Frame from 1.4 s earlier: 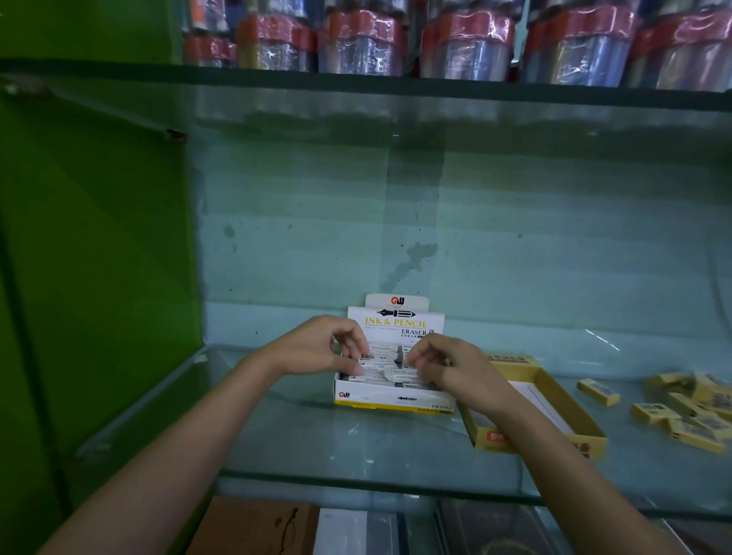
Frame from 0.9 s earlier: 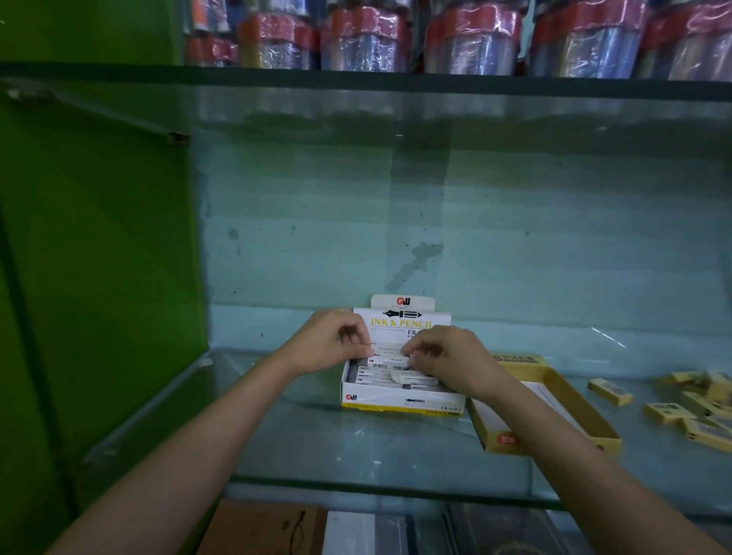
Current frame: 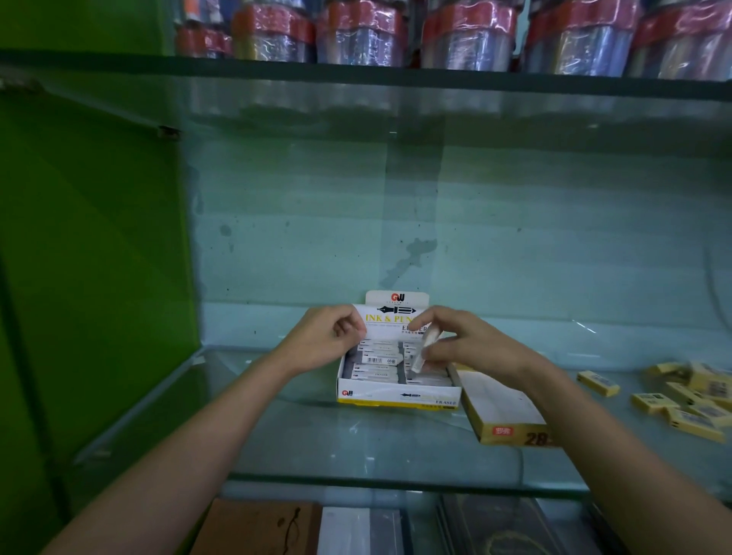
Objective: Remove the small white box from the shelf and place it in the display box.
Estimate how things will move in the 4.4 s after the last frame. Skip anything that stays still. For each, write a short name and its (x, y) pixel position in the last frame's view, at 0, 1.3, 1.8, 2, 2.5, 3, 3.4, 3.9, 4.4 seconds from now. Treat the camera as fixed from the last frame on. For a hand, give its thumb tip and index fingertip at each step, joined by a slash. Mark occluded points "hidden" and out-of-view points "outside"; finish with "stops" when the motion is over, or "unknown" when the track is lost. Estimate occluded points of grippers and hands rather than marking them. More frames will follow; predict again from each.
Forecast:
left hand: (360, 333)/(363, 335) (365, 360)/(364, 353) (362, 358)/(374, 349) (404, 352)/(415, 346) (622, 361)/(645, 366) outside outside outside outside
right hand: (423, 354)/(411, 336) (431, 358)/(432, 355) (442, 352)/(435, 350) (464, 349)/(453, 343) (652, 359)/(632, 351) outside outside outside outside

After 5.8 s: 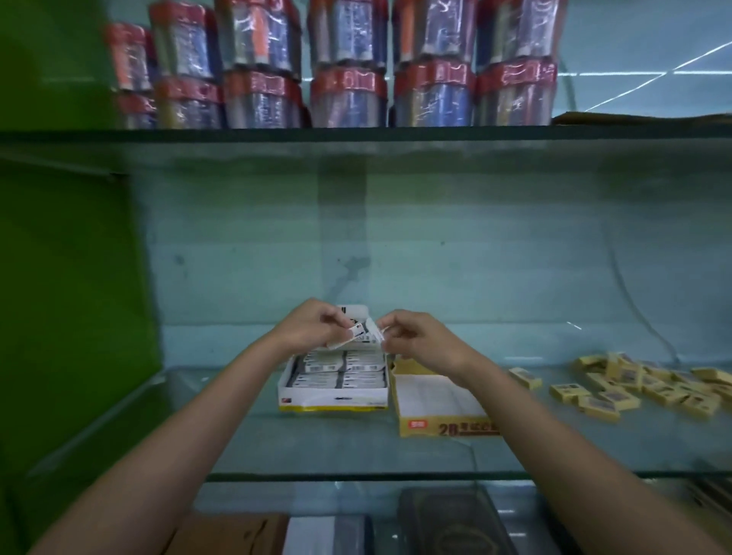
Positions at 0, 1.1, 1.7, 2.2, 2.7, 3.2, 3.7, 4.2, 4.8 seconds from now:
small white eraser box: (349, 335) (320, 351) (320, 354) (320, 354) (320, 354) (323, 346) (336, 334) (356, 363) (357, 360)
small white eraser box: (374, 332) (356, 350) (358, 355) (315, 362) (354, 352) (358, 349) hidden hidden hidden
left hand: (350, 335)/(353, 331) (311, 329)/(320, 325) (301, 331)/(314, 326) (287, 335)/(312, 325) (302, 335)/(318, 333) (325, 347)/(323, 341) (347, 339)/(327, 351) (308, 307)/(310, 333) (303, 310)/(292, 342)
right hand: (383, 344)/(372, 332) (362, 351)/(357, 337) (349, 349)/(347, 350) (315, 362)/(315, 354) (360, 336)/(351, 338) (368, 342)/(357, 340) (331, 360)/(332, 337) (362, 364)/(356, 354) (368, 354)/(366, 361)

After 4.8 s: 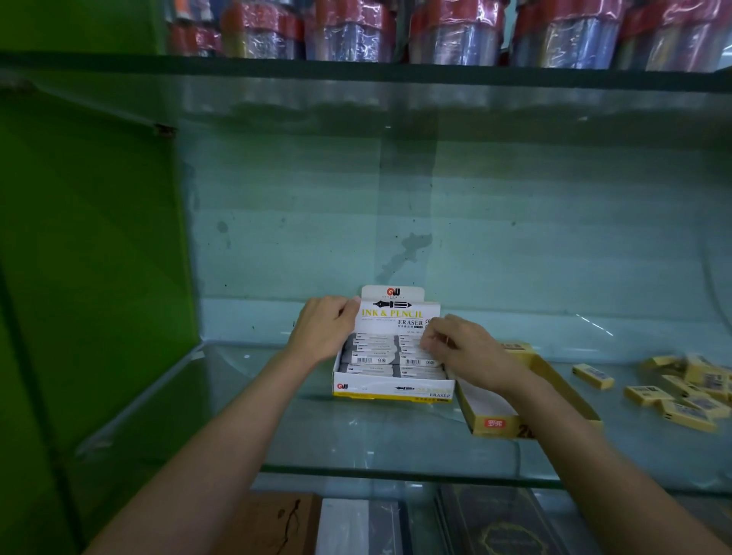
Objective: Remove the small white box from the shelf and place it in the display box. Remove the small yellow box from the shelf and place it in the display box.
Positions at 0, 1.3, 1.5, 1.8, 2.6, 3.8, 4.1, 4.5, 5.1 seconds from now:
small yellow eraser box: (592, 375) (592, 375) (592, 375) hidden hidden (480, 379) (481, 380) (484, 381) (486, 368)
small yellow eraser box: (647, 395) (647, 395) (647, 395) (646, 395) (642, 395) (519, 384) (521, 386) (527, 388) (518, 384)
left hand: (356, 290)/(341, 323) (414, 298)/(398, 329) (460, 299)/(448, 331) (559, 314)/(536, 342) (587, 360)/(592, 345) (483, 364)/(489, 356) (488, 364)/(493, 359) (462, 365)/(495, 366) (490, 385)/(510, 358)
right hand: (426, 341)/(425, 348) (463, 335)/(449, 339) (492, 337)/(480, 339) (580, 351)/(566, 351) (635, 389)/(623, 374) (531, 389)/(511, 373) (533, 387)/(513, 375) (549, 394)/(509, 372) (524, 399)/(504, 364)

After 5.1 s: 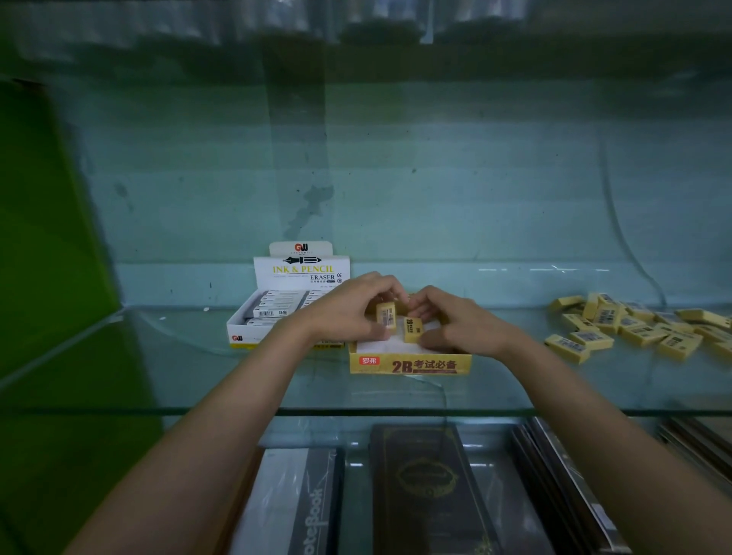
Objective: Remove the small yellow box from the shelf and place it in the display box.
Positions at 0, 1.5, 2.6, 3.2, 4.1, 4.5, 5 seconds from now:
small yellow eraser box: (387, 316) (383, 318) (375, 315) (373, 315) stops
small yellow eraser box: (413, 328) (417, 317) (405, 314) (399, 314) stops
small yellow eraser box: (567, 348) (567, 348) (567, 348) (567, 348) (511, 327) (486, 318) (394, 330)
small yellow eraser box: (591, 339) (591, 339) (591, 339) (591, 339) (549, 329) (530, 325) (419, 329)
left hand: (387, 331)/(406, 304) (382, 306)/(396, 292) (358, 316)/(378, 287) (374, 312)/(393, 286) (588, 357)/(575, 328) (490, 330)/(499, 295) (397, 344)/(405, 300)
right hand: (419, 342)/(405, 311) (429, 314)/(419, 304) (415, 313)/(405, 304) (441, 298)/(425, 304) (582, 347)/(570, 330) (525, 326)/(530, 302) (421, 337)/(418, 310)

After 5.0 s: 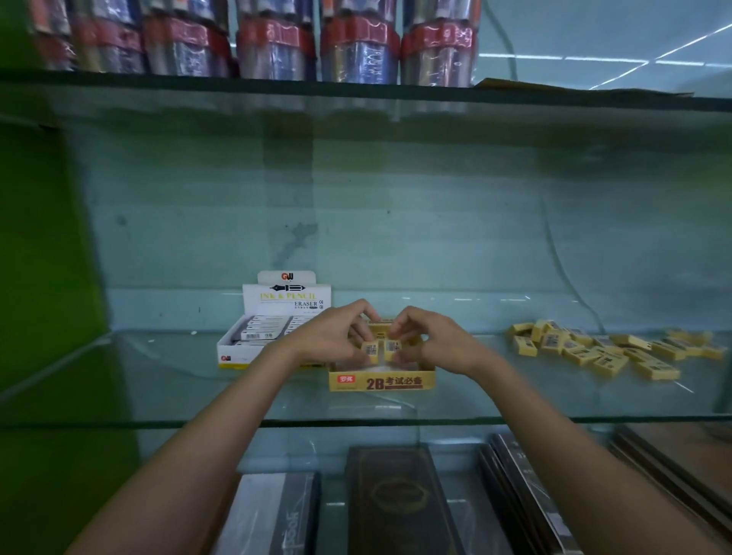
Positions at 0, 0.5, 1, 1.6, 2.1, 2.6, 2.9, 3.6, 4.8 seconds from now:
small yellow eraser box: (369, 351) (370, 358) (371, 341) (369, 339) (364, 336) (359, 349) (352, 350) (352, 347) (346, 345)
small yellow eraser box: (391, 350) (393, 357) (390, 341) (391, 341) (392, 340) (391, 348) (393, 347) (400, 338) (398, 338)
left hand: (372, 364)/(380, 325) (367, 369)/(375, 336) (370, 329)/(368, 339) (367, 321)/(365, 330) (359, 327)/(377, 317) (360, 351)/(363, 341) (347, 348)/(354, 341) (346, 349)/(357, 340) (523, 355)/(509, 329)
right hand: (393, 357)/(390, 333) (391, 368)/(388, 349) (388, 324)/(391, 337) (391, 326)/(376, 322) (395, 336)/(403, 336) (395, 348)/(389, 339) (397, 345)/(391, 336) (404, 332)/(405, 328) (546, 350)/(543, 338)

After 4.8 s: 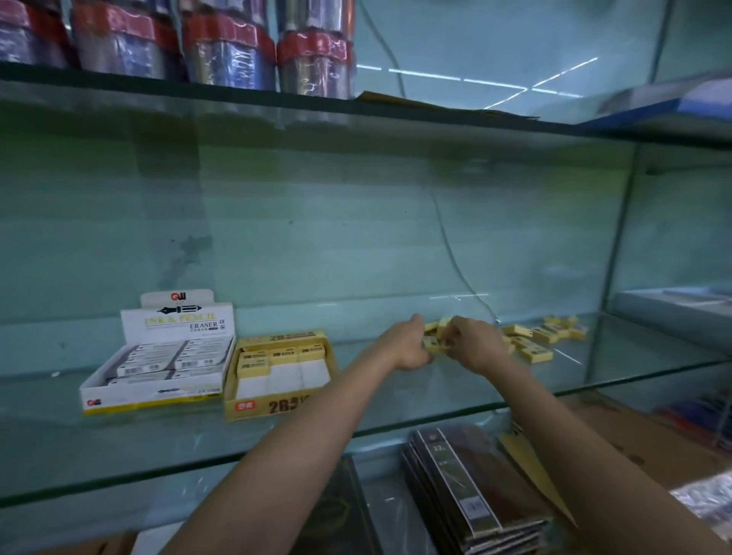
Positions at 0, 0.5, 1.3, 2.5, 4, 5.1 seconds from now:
small yellow eraser box: (432, 344) (381, 355) (273, 379) (273, 377) hidden (281, 365)
small yellow eraser box: (445, 334) (393, 355) (297, 375) (309, 356) (315, 356) (310, 362)
left hand: (429, 354)/(417, 330) (387, 360)/(386, 326) (253, 381)/(266, 350) (270, 391)/(278, 350) (304, 354)/(304, 323) (426, 339)/(428, 322)
right hand: (449, 347)/(446, 336) (395, 362)/(392, 345) (319, 353)/(301, 355) (315, 337)/(302, 339) (316, 340)/(314, 333) (428, 339)/(431, 322)

